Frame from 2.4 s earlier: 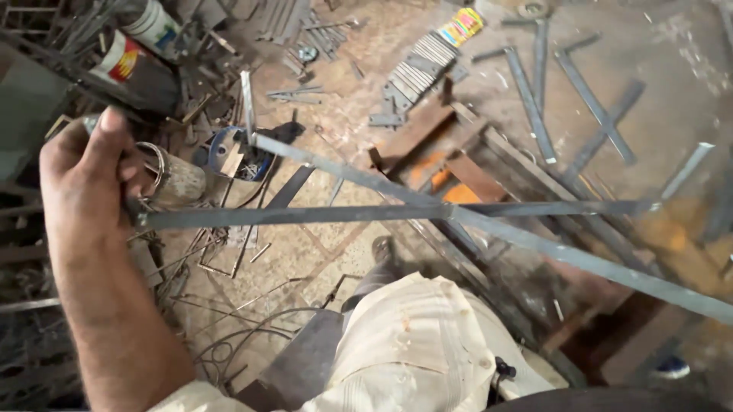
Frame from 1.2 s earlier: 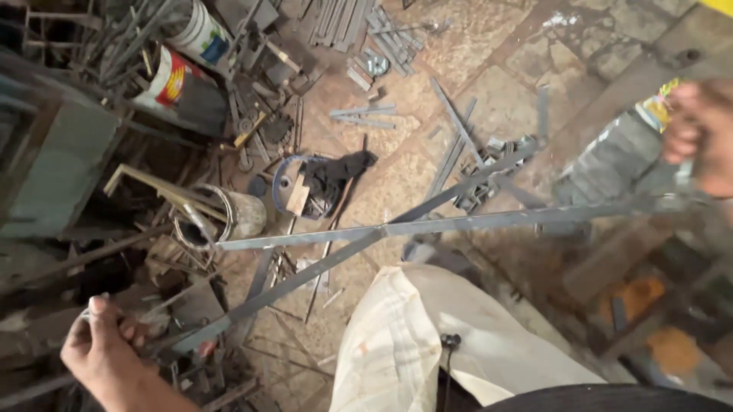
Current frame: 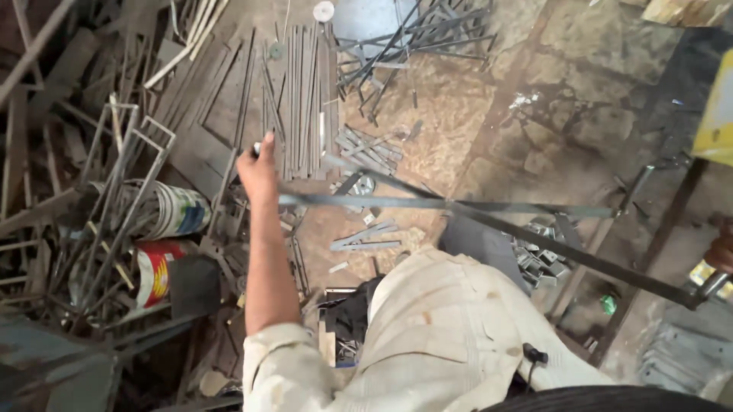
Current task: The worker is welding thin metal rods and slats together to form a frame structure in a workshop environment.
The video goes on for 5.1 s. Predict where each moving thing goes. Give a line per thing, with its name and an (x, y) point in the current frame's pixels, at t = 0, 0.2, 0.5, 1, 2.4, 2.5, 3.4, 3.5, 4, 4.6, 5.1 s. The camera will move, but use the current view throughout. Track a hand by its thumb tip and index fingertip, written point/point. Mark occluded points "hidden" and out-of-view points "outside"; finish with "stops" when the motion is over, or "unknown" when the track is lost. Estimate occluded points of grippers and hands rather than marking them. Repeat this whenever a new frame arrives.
X-shaped welded metal brace: (448, 205) (463, 179) (480, 81) outside (414, 33) stops
left hand: (270, 137)/(266, 160) (296, 99)/(295, 121) (333, 87)/(329, 97) (373, 130)/(357, 137) (363, 111)/(353, 117) (364, 108)/(354, 115) (403, 88)/(400, 81) (388, 102)/(383, 98) (410, 88)/(406, 86) (477, 153)/(479, 151) (499, 255)/(505, 252)

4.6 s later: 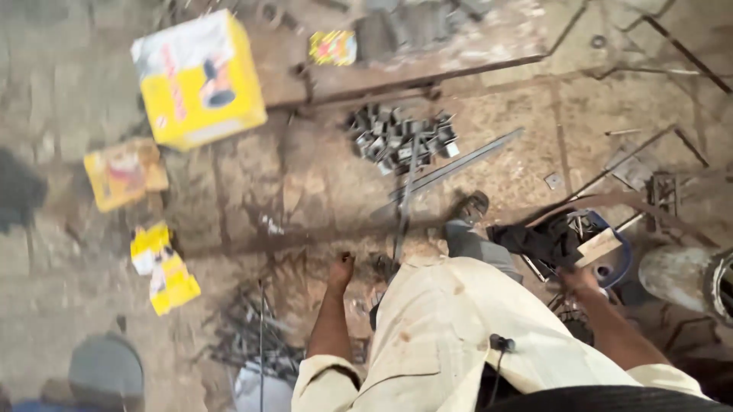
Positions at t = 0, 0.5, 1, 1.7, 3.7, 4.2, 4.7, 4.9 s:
left hand: (352, 254)/(346, 250) (426, 180)/(417, 175) outside outside unknown
right hand: (559, 264)/(556, 266) (583, 201)/(581, 203) (651, 175)/(646, 178) outside outside outside outside outside

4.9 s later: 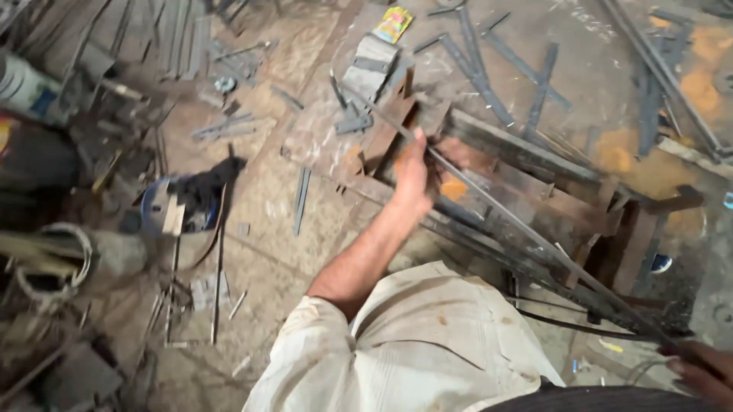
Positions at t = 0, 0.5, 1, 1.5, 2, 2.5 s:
long flat steel bar with end pins: (504, 212) (483, 214) (424, 229) (422, 225) (428, 223) (493, 199)
left hand: (416, 132)/(446, 140) (321, 121)/(371, 108) (309, 161)/(350, 144) (317, 164)/(353, 149) (329, 165)/(354, 157) (320, 169)/(324, 168)
right hand: (672, 368)/(667, 348) (671, 392)/(667, 332) (584, 400)/(585, 350) (572, 385)/(565, 333) (585, 373)/(582, 324) (595, 309)/(595, 275)

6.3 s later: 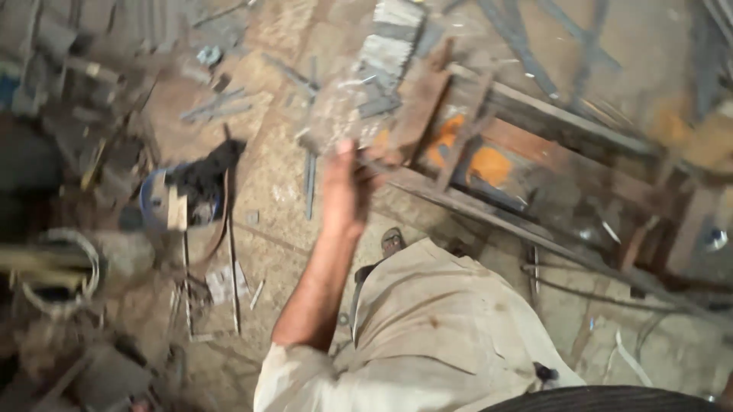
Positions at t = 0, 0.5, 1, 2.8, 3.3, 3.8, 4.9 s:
long flat steel bar with end pins: (515, 223) (562, 187) (605, 145) (552, 151) (560, 157) (574, 175) (576, 174)
left hand: (346, 147)/(364, 147) (353, 147)/(379, 153) (451, 108)/(467, 104) (481, 135)/(482, 143) (485, 141)/(488, 150) (447, 167)/(447, 167) (401, 167)/(391, 164)

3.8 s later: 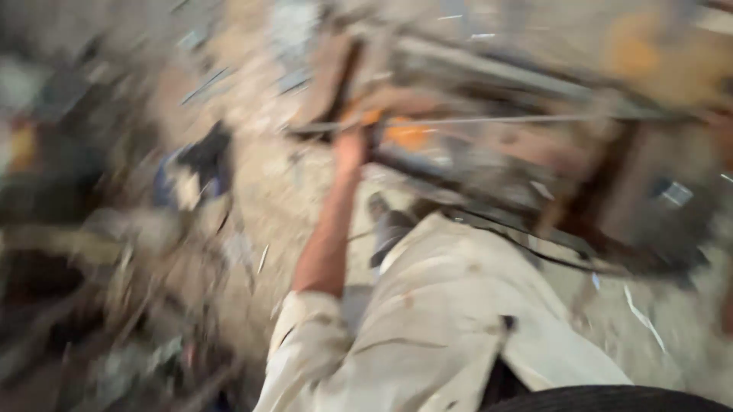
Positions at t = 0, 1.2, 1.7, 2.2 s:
long flat steel bar with end pins: (504, 119) (486, 120) (478, 118) (464, 125)
left hand: (361, 126)/(366, 126) (301, 134)/(295, 132) (298, 132)/(297, 122) (278, 118)/(276, 113)

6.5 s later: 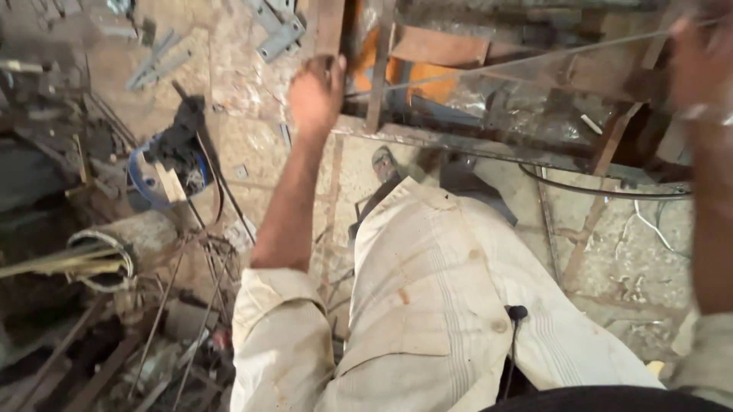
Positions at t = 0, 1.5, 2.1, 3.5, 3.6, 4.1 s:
long flat steel bar with end pins: (510, 63) (496, 89) (522, 69) (537, 67) stops
short flat steel bar with end pin: hidden outside (723, 25) (542, 206) (538, 207) (505, 202)
left hand: (340, 60)/(330, 60) (382, 108)/(364, 99) (375, 120)/(361, 103) (444, 171)/(466, 170) (433, 174)/(455, 173) (399, 175)/(420, 170)
right hand: (680, 28)/(697, 18) outside (671, 145)/(654, 142) (666, 239)/(646, 244) (666, 240)/(646, 246) (639, 238)/(620, 222)

